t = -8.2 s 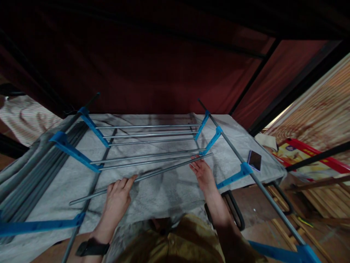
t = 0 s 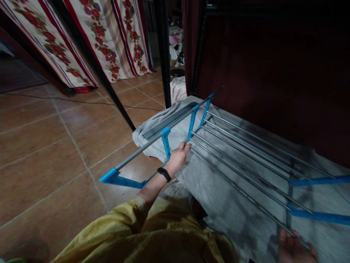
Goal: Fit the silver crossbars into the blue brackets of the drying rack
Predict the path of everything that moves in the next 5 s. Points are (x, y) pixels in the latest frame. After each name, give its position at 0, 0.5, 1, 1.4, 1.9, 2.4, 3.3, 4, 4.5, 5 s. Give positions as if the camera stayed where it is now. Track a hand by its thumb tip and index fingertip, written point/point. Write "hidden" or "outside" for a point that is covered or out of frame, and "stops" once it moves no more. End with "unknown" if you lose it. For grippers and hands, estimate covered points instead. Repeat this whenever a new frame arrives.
silver metal crossbar: (230, 182) (231, 184) (232, 187) (224, 181) (221, 178) (222, 178) (221, 174) (225, 165) (213, 153) (229, 112)
left hand: (184, 153)/(192, 145) (184, 155)/(188, 152) (183, 158)/(189, 154) (185, 150)/(182, 145) (185, 150)/(184, 148) (185, 150)/(182, 146) (205, 153)/(201, 152) (227, 157)/(223, 153) (228, 165)/(225, 158) (228, 170)/(229, 164)

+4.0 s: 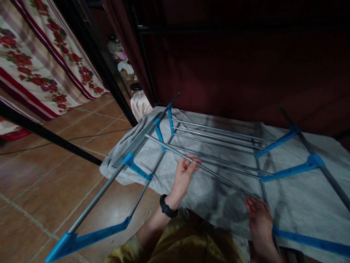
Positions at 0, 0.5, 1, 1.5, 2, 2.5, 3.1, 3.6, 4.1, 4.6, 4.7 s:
silver metal crossbar: (201, 166) (188, 158) (186, 119) (247, 141) (230, 161) (216, 175) (205, 182) (207, 183) (204, 181) (207, 177) (208, 178)
left hand: (196, 161)/(193, 158) (201, 167)/(197, 161) (202, 172)/(202, 165) (196, 169)/(199, 166) (189, 172)/(194, 168) (183, 179)/(192, 173) (183, 180)/(192, 176) (184, 179)/(192, 177) (176, 175)/(180, 170) (173, 171)/(173, 166) (173, 170)/(172, 165)
right hand: (259, 205)/(259, 201) (224, 199)/(224, 195) (213, 198)/(212, 194) (225, 191)/(222, 190) (239, 185)/(237, 181) (251, 185)/(252, 181) (245, 194)/(246, 194) (248, 196)/(247, 195) (248, 194)/(248, 194) (260, 195)/(260, 195) (262, 195)/(263, 196)

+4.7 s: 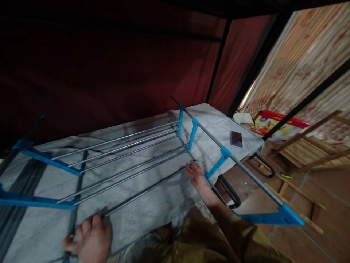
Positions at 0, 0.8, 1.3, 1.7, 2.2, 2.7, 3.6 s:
silver metal crossbar: (150, 188) (148, 191) (148, 191) (147, 193) stops
left hand: (103, 223)/(101, 216) (96, 225)/(92, 221) (94, 230)/(91, 223) stops

